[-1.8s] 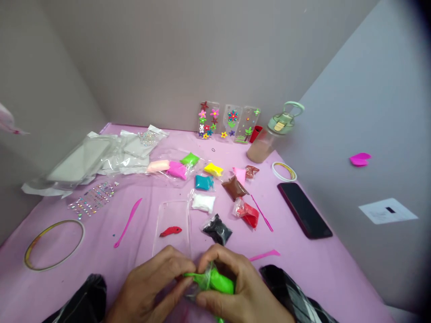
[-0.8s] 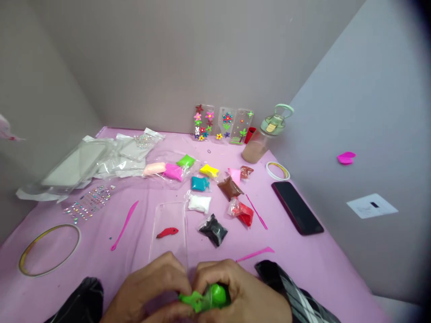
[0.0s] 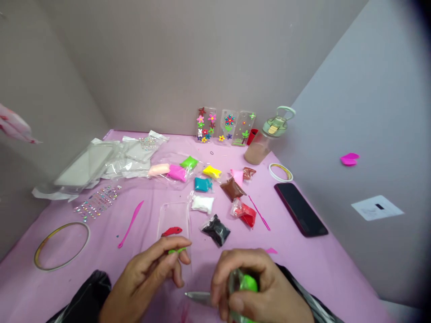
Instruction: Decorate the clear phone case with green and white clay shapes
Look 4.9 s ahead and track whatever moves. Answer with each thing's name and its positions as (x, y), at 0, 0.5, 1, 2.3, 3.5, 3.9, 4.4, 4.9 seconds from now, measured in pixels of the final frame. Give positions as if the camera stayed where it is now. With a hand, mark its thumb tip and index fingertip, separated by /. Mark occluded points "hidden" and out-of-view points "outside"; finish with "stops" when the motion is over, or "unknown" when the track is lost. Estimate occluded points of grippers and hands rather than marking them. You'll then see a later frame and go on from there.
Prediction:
opened packet of green clay: (245, 285) (316, 251) hidden hidden (311, 248) stops
small piece of green clay: (176, 251) (166, 244) (179, 255) (191, 273) (195, 288) (192, 281) (173, 273) (179, 270)
thin pink sculpting tool: (259, 213) (259, 213) (259, 213) (285, 212) hidden (208, 267) (262, 266) (221, 260)
green clay scrap with a thin tail: hidden hidden hidden hidden hidden (202, 290) (247, 247) (245, 247)
left hand: (176, 252)/(189, 246) (165, 241)/(172, 243) (181, 256)/(187, 252) (196, 273)/(193, 267) (193, 283)/(190, 284) (196, 282)/(192, 286) (173, 256)/(178, 278) (178, 262)/(175, 271)
right hand: (227, 309)/(215, 296) (308, 226)/(309, 234) (278, 243)/(271, 235) (278, 213)/(274, 213) (193, 296)/(191, 287) (205, 279)/(198, 295) (256, 255)/(241, 246) (221, 262)/(203, 276)

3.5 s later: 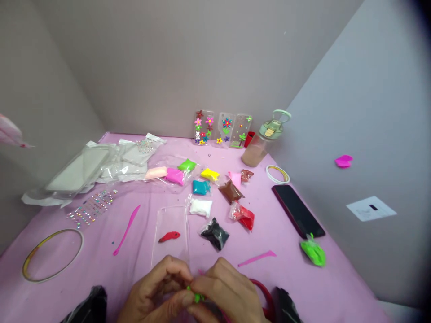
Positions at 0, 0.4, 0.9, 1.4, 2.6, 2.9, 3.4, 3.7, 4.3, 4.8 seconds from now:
small piece of green clay: (195, 295) (191, 288) (172, 280) (178, 277) (187, 272) (185, 274) (188, 275) (187, 273) stops
thin pink sculpting tool: hidden (207, 272) (262, 270) (221, 267) (208, 269) (205, 271) (204, 272) (207, 268) (209, 271) (211, 268)
green clay scrap with a thin tail: hidden (202, 297) (246, 251) stops
left hand: (192, 290)/(189, 291) (195, 289)/(191, 293) (171, 262)/(176, 285) (176, 268)/(173, 278) (185, 271)/(188, 275) (186, 273)/(188, 278) (184, 275)/(191, 284) (187, 276)/(193, 277) (184, 262)/(188, 279) (183, 271)/(186, 273)
right hand: (193, 305)/(190, 294) (204, 286)/(197, 303) (256, 259)/(240, 250) (221, 268)/(202, 284) (211, 266)/(200, 271) (209, 267)/(198, 272) (208, 267)/(199, 271) (212, 263)/(202, 268) (211, 267)/(200, 272) (214, 261)/(206, 265)

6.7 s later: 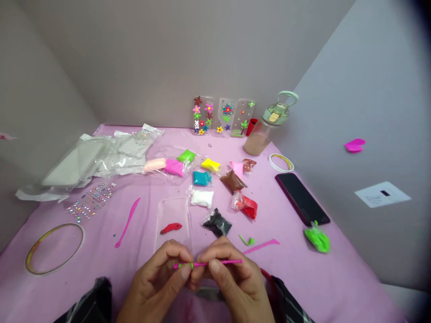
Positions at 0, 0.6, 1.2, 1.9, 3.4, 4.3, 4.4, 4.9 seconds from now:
small piece of green clay: (187, 266) (192, 262) (192, 261) (189, 265) (190, 263) (187, 261) (188, 261) (193, 260)
thin pink sculpting tool: (208, 264) (215, 259) (216, 258) (212, 263) (211, 261) (212, 260) (213, 260) (215, 258)
left hand: (188, 261)/(191, 270) (189, 266)/(193, 264) (185, 266)/(188, 257) (188, 268)/(195, 266) (180, 258)/(186, 249) (182, 259)/(189, 251) (185, 263)/(188, 261) (182, 261)/(187, 267)
right hand: (212, 259)/(201, 264) (219, 254)/(210, 257) (221, 253)/(210, 256) (214, 257)/(203, 260) (213, 256)/(203, 259) (214, 258)/(204, 260) (215, 255)/(206, 258) (216, 253)/(208, 255)

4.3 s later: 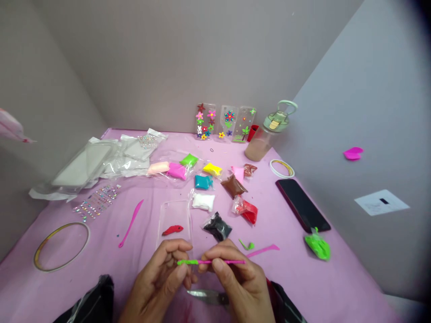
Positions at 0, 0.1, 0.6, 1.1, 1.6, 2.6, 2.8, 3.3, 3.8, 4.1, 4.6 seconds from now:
small piece of green clay: (188, 262) (189, 262) (193, 261) (186, 267) (184, 269) (179, 273) (176, 273) (183, 271) (184, 268) (189, 263) (182, 272)
thin pink sculpting tool: (211, 262) (212, 262) (214, 260) (210, 265) (209, 267) (205, 269) (205, 270) (208, 269) (209, 268) (213, 262) (206, 269)
left hand: (183, 260)/(189, 252) (186, 264)/(189, 263) (183, 262)/(188, 268) (189, 271)/(195, 266) (189, 281)/(207, 268) (193, 272)/(197, 282) (190, 269)/(194, 279) (196, 274)/(196, 275) (192, 271)/(192, 265) (187, 266)/(188, 261) (192, 272)/(198, 278)
right hand: (214, 259)/(205, 260) (215, 257)/(206, 259) (216, 254)/(208, 257) (211, 262)/(203, 264) (208, 261)/(206, 261) (206, 267)/(202, 270) (204, 269)/(199, 269) (207, 270)/(203, 271) (209, 266)/(205, 267) (214, 258)/(211, 261) (207, 266)/(203, 268)

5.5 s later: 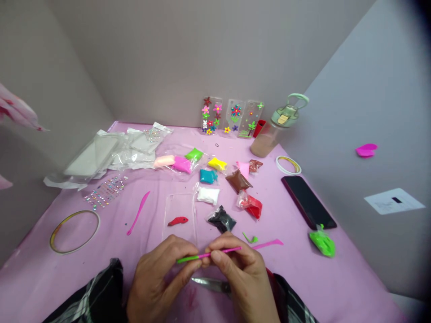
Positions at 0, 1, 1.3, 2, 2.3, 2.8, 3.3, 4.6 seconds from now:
small piece of green clay: (188, 258) (198, 251) (197, 251) (177, 245) hidden hidden hidden hidden
thin pink sculpting tool: (209, 255) (217, 249) (216, 248) (205, 248) (192, 251) (191, 249) (192, 247) (184, 248)
left hand: (199, 257)/(202, 259) (189, 249)/(192, 257) (188, 252)/(193, 259) (182, 248)/(187, 242) (167, 249)/(171, 256) (173, 250)/(174, 255) (174, 248)/(175, 252) (172, 247)/(173, 256)
right hand: (209, 250)/(210, 252) (219, 244)/(218, 244) (218, 244)/(217, 245) (207, 249)/(210, 254) (199, 251)/(195, 252) (200, 250)/(195, 254) (199, 246)/(195, 252) (195, 249)/(188, 251)

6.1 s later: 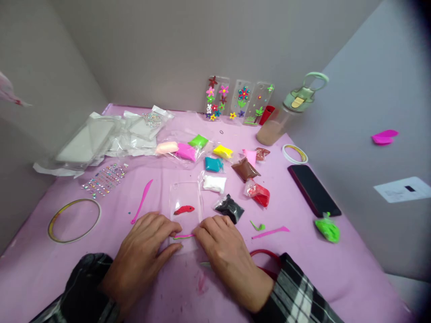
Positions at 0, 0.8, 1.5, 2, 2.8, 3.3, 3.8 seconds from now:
small piece of green clay: (176, 240) (181, 229) hidden hidden (174, 236) (178, 236) (182, 239)
thin pink sculpting tool: (191, 236) (194, 235) (193, 241) (191, 244) (193, 241) (192, 245) (192, 248)
left hand: (180, 241)/(182, 235) (172, 234)/(174, 223) (176, 232)/(176, 237) (175, 237)/(174, 241) (171, 229)/(174, 223) (168, 241)/(178, 233) (166, 243)/(179, 239)
right hand: (201, 236)/(195, 240) (198, 236)/(197, 243) (197, 243)/(191, 245) (197, 245)/(190, 248) (198, 242)/(192, 246) (194, 246)/(189, 249) (192, 253)/(188, 253)

